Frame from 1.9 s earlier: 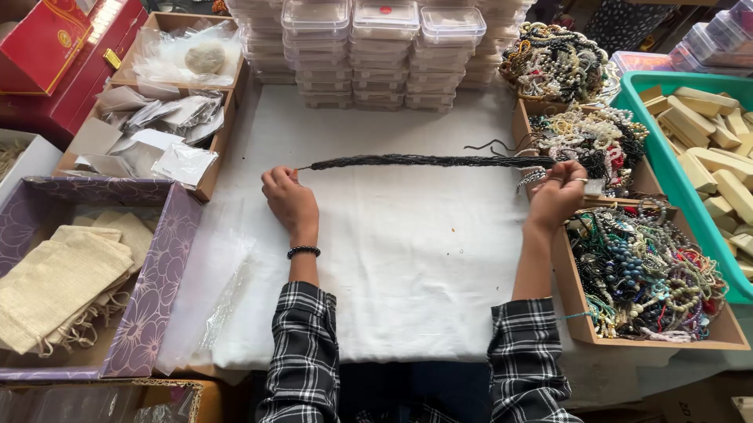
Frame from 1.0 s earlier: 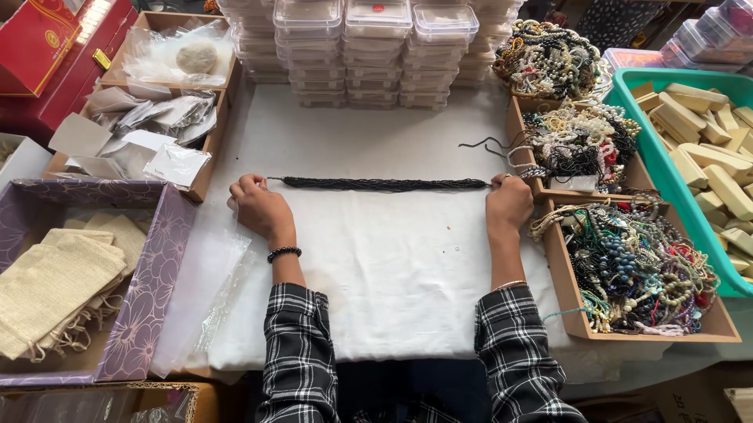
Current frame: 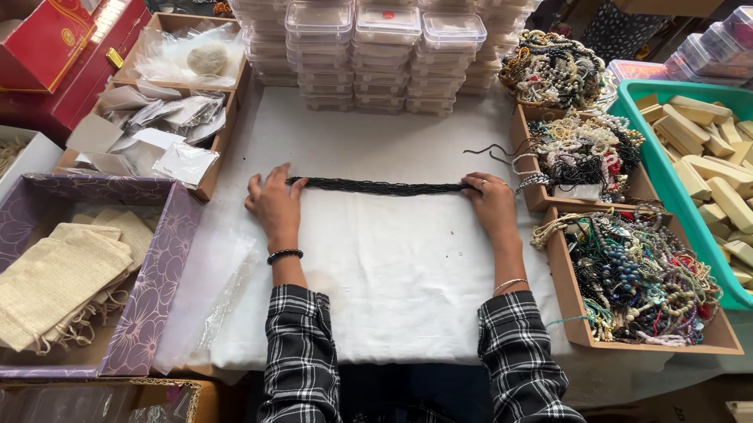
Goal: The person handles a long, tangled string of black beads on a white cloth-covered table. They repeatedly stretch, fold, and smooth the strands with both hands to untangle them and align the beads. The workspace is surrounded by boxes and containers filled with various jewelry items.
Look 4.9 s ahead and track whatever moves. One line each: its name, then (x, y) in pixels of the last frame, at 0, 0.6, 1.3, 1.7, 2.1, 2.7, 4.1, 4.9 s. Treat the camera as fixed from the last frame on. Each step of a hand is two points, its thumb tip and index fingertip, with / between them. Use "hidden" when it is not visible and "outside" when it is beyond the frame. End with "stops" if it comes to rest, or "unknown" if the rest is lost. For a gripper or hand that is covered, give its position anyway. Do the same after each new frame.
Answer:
black multi-strand bead necklace: (384, 188) (391, 186) (382, 187) (384, 187) (401, 194) (376, 202) (418, 200) (417, 204)
left hand: (304, 181)/(292, 172) (289, 192)/(293, 181) (315, 205)/(313, 201) (331, 192)/(325, 189) (304, 159)/(314, 161) (280, 165)/(283, 160) (379, 178)/(378, 177) (338, 162)/(328, 166)
right hand: (462, 190)/(463, 178) (489, 197)/(479, 189) (442, 195)/(459, 199) (440, 203)/(453, 200) (497, 178)/(503, 172) (389, 218)/(387, 213) (479, 169)/(468, 171) (539, 156)/(521, 178)

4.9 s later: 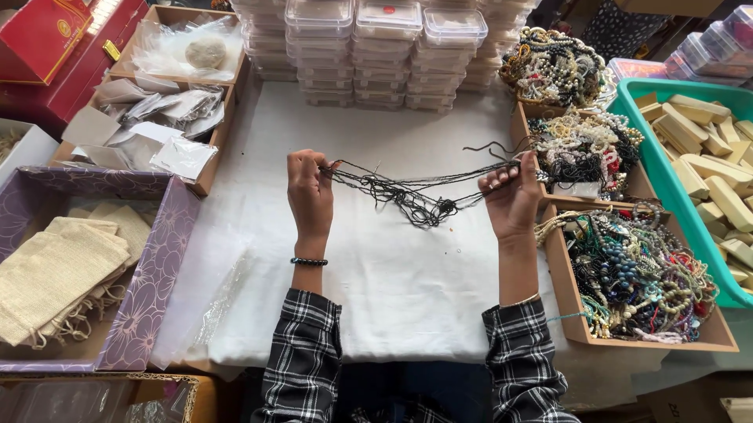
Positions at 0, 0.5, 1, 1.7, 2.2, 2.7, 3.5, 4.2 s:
black multi-strand bead necklace: (414, 202) (414, 205) (411, 220) (410, 221) (407, 220) (418, 222) (428, 223) (418, 192)
left hand: (334, 159)/(325, 163) (314, 160)/(333, 144) (349, 191)/(338, 198) (385, 204)/(380, 201) (386, 203)/(384, 199) (410, 206)/(401, 199) (418, 210)/(424, 192) (317, 186)/(327, 170)
right hand: (536, 155)/(518, 177) (525, 154)/(471, 142) (473, 167)/(473, 185) (424, 189)/(419, 183) (414, 196)/(413, 195) (417, 197)/(415, 193) (431, 192)/(433, 189) (549, 160)/(552, 166)

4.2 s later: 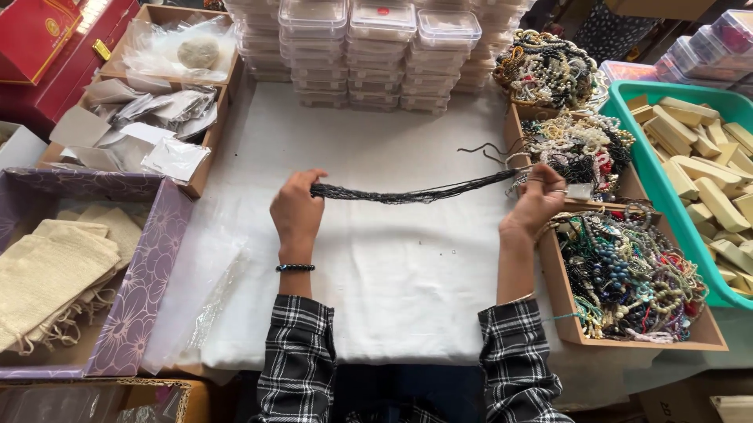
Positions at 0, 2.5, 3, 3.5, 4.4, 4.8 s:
black multi-strand bead necklace: (412, 195) (382, 187) (385, 187) (385, 187) (385, 187) (378, 192)
right hand: (541, 163)/(543, 169) (472, 175)/(471, 171) (467, 194)/(468, 182) (485, 216)/(486, 197) (524, 212)/(519, 175) (470, 178)/(474, 159)

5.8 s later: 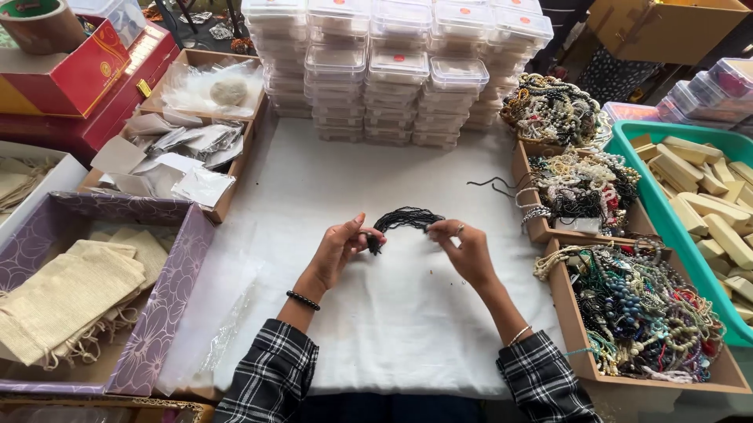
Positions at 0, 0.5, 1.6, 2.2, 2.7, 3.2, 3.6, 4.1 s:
black multi-strand bead necklace: (406, 216) (414, 220) (442, 237) (444, 247) (439, 247) (416, 219) (353, 197) (351, 211)
left hand: (360, 216)/(373, 238) (398, 256)/(399, 232) (337, 244)/(340, 233) (352, 272)/(360, 258) (338, 258)/(349, 243) (315, 203)/(315, 186) (356, 225)/(355, 206) (421, 271)/(424, 251)
right hand: (435, 233)/(433, 221) (413, 249)/(407, 235) (558, 201)/(554, 198) (547, 205)/(543, 205) (554, 209)/(550, 208) (536, 204)/(531, 201) (443, 235)/(437, 237) (437, 254)/(431, 251)

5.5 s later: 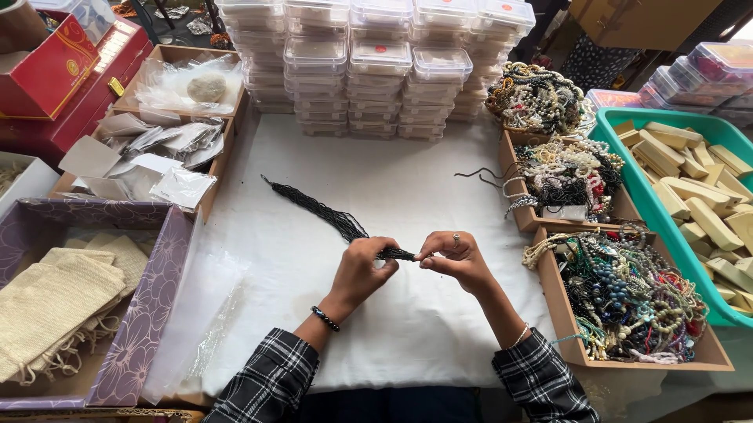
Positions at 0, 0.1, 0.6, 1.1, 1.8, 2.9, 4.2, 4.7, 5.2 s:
black multi-strand bead necklace: (341, 221) (343, 222) (343, 224) (305, 223) (352, 252) (395, 215) (379, 220) (379, 191) (390, 158)
left hand: (395, 261)/(397, 251) (390, 255)/(391, 245) (354, 224)/(353, 216) (282, 195)/(288, 192) (386, 245)/(385, 236) (355, 232)/(335, 225) (272, 209)/(272, 201) (265, 196)/(271, 188) (276, 191)/(289, 197)
right hand: (423, 264)/(420, 260) (426, 263)/(424, 258) (436, 269)/(437, 266) (535, 232)/(530, 237) (377, 285)/(372, 266) (473, 208)/(452, 199) (490, 214)/(491, 214) (494, 200)/(486, 212) (497, 206)/(490, 224)

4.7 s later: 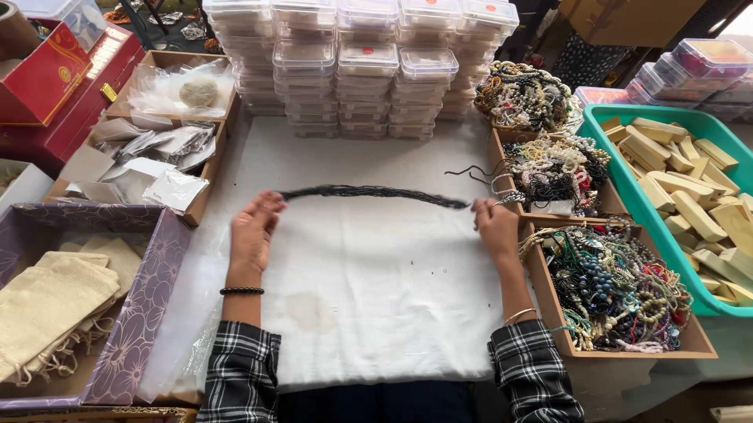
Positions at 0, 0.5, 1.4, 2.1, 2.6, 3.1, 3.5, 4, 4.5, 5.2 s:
black multi-strand bead necklace: (371, 190) (380, 157) (376, 268) (371, 254) (383, 234) (366, 164) (367, 216) (369, 216) (365, 212) (393, 161)
left hand: (257, 197)/(264, 190) (269, 192)/(281, 198) (287, 198)/(283, 202) (294, 201)/(294, 204) (289, 200)/(290, 215) (287, 200)/(283, 224) (289, 200)/(289, 221) (284, 197)/(285, 215) (293, 203)/(290, 203) (295, 200)/(293, 208)
right hand: (484, 197)/(476, 209) (487, 203)/(480, 221) (476, 232)/(477, 245) (461, 265)/(461, 270) (496, 239)/(489, 251) (472, 216)/(464, 226) (444, 223)/(441, 221) (448, 223)/(451, 212) (449, 246)/(447, 244) (488, 209)/(481, 220)

